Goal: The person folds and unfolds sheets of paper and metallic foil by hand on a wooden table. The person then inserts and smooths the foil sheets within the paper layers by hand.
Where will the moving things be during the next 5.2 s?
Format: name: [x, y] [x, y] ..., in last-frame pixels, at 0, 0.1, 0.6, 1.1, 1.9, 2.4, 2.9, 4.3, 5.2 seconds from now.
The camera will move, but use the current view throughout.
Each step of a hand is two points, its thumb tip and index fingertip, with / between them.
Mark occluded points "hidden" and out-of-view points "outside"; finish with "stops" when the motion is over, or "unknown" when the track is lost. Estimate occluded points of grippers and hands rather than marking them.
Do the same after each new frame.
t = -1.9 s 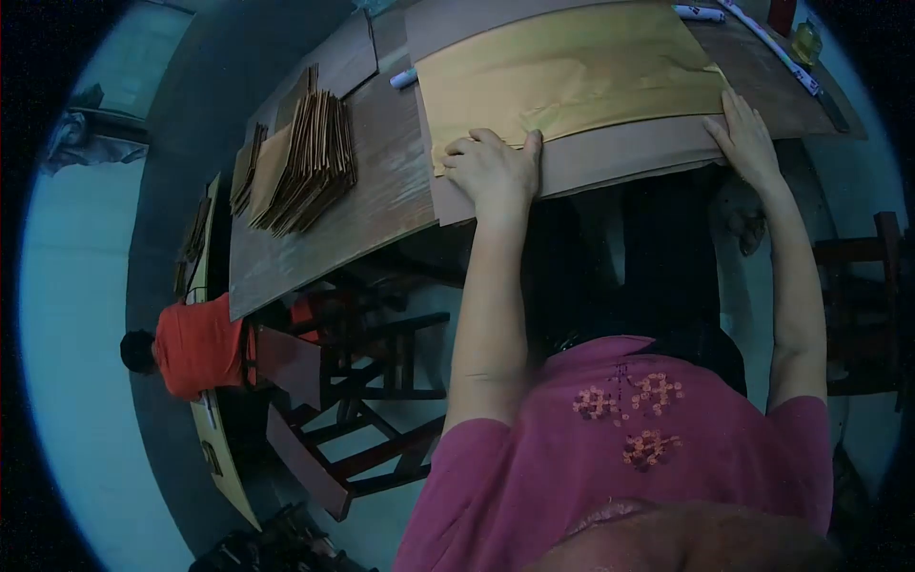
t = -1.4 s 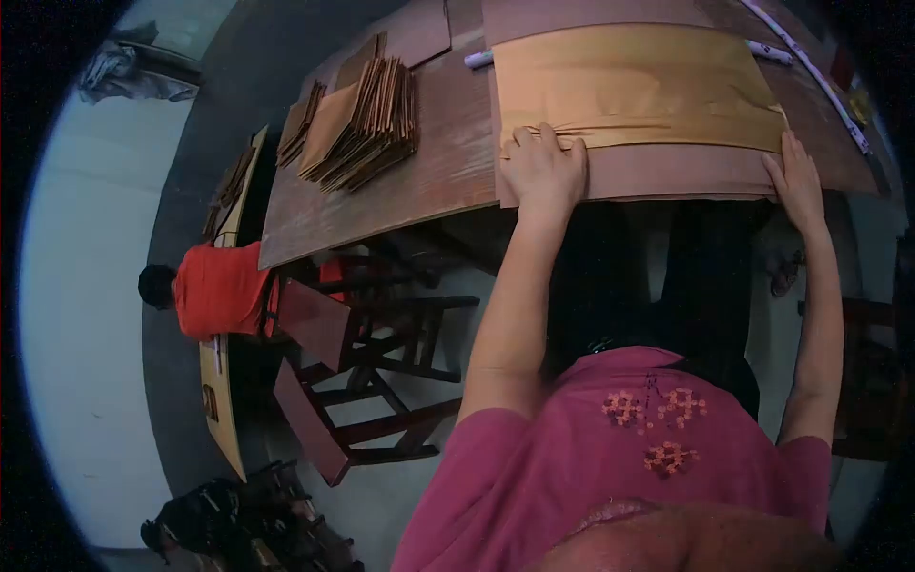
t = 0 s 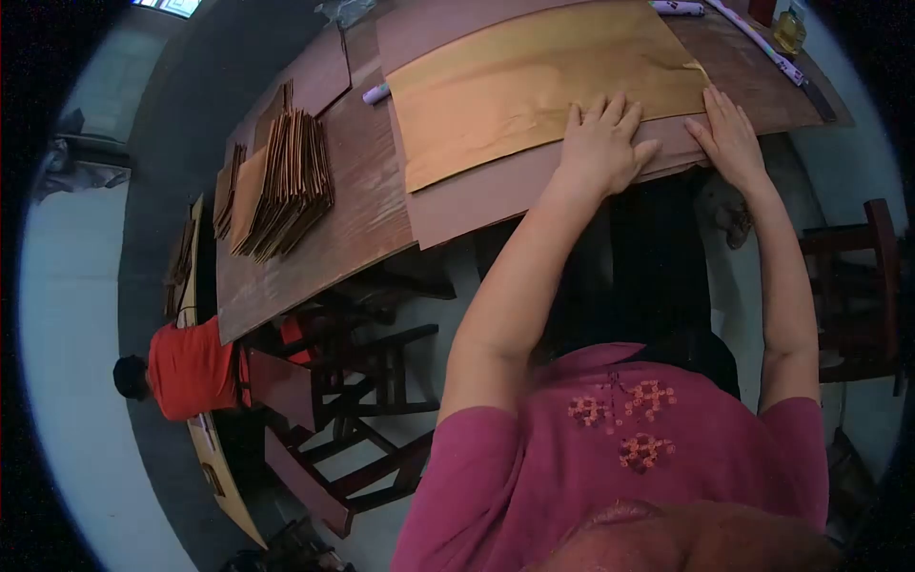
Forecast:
gold foil sheet: [543, 83] [542, 81] [529, 83] [513, 86] [566, 51] [574, 51] [574, 55] [558, 69] hidden
long lilac patterned rod: [678, 7] [678, 7] [678, 7] [678, 7] [678, 7] [678, 7] [678, 7] [725, 25] [719, 29]
left hand: [654, 145]/[632, 103] [619, 149]/[593, 107] [455, 183]/[415, 160] [456, 183]/[412, 161] [567, 118]/[555, 69] unknown

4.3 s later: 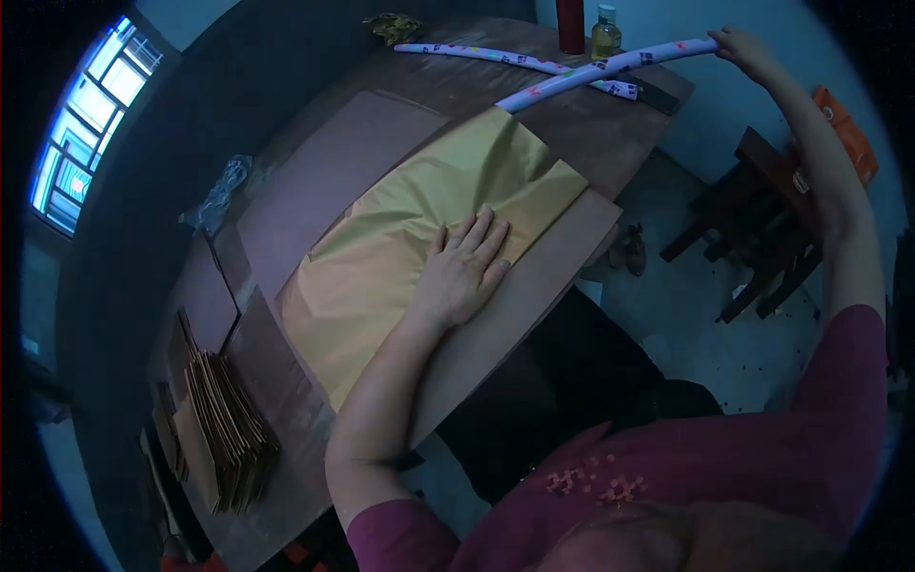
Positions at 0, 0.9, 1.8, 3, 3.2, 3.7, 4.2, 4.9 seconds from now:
long lilac patterned rod: [550, 87] [548, 99] [524, 96] [513, 228] [509, 222] [505, 226] [546, 137] [563, 122]
right hand: [719, 50]/[706, 30] [658, 145]/[668, 142] [538, 160]/[540, 130] [573, 276]/[556, 238] [550, 262]/[531, 216] [488, 230]/[473, 199] [514, 127]/[511, 109] [528, 117]/[528, 97]

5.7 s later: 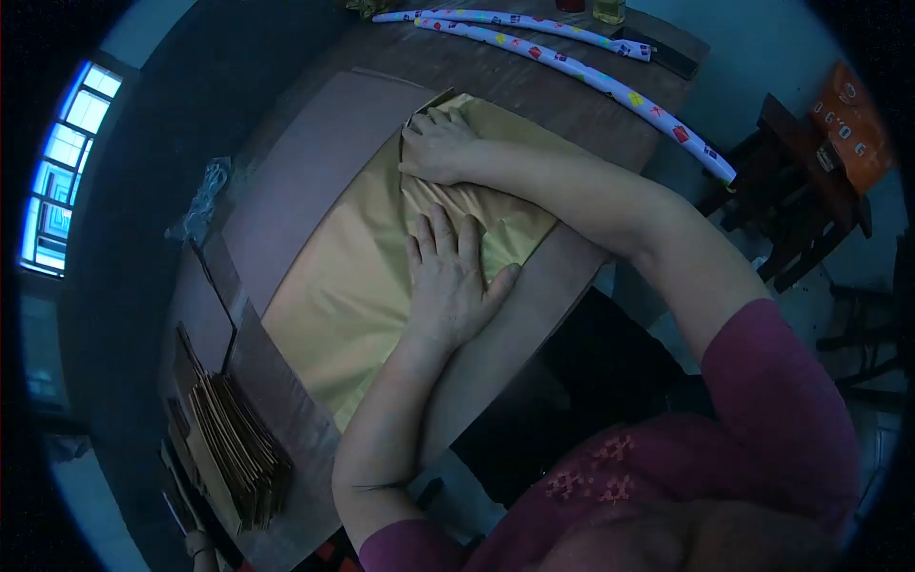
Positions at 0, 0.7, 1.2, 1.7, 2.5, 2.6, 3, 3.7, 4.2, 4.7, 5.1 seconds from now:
right hand: [403, 167]/[408, 127] [411, 137]/[410, 116] [453, 85]/[445, 74] [459, 99]/[447, 91] [429, 158]/[428, 117] [426, 142]/[429, 107] [421, 143]/[420, 111] [418, 201]/[413, 166] [424, 201]/[417, 167] [422, 215]/[420, 171] [420, 217]/[417, 166]

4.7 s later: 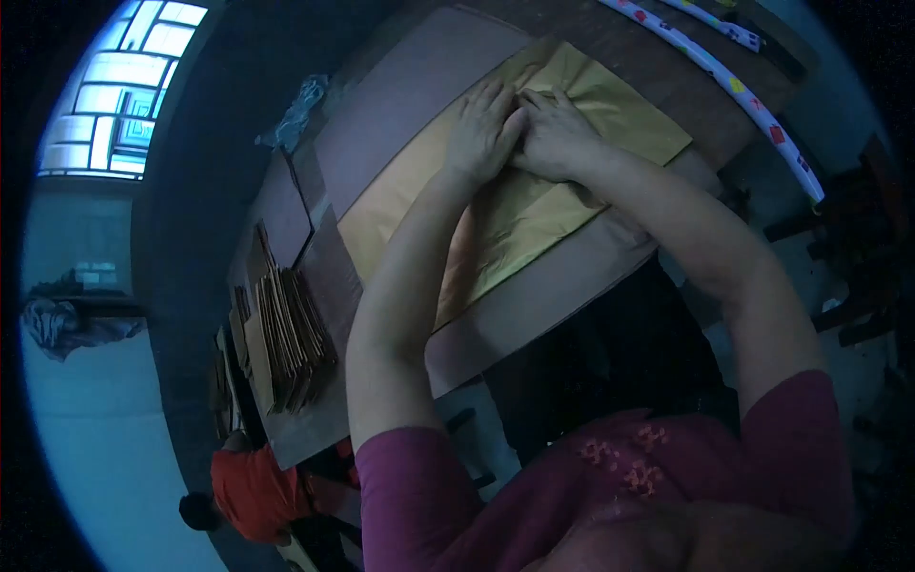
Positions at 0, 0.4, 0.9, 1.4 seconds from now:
gold foil sheet: [500, 174] [494, 182] [496, 201] [488, 201]
left hand: [516, 118]/[505, 91] [484, 128]/[483, 101] [354, 211]/[329, 195] [464, 218]/[440, 177]

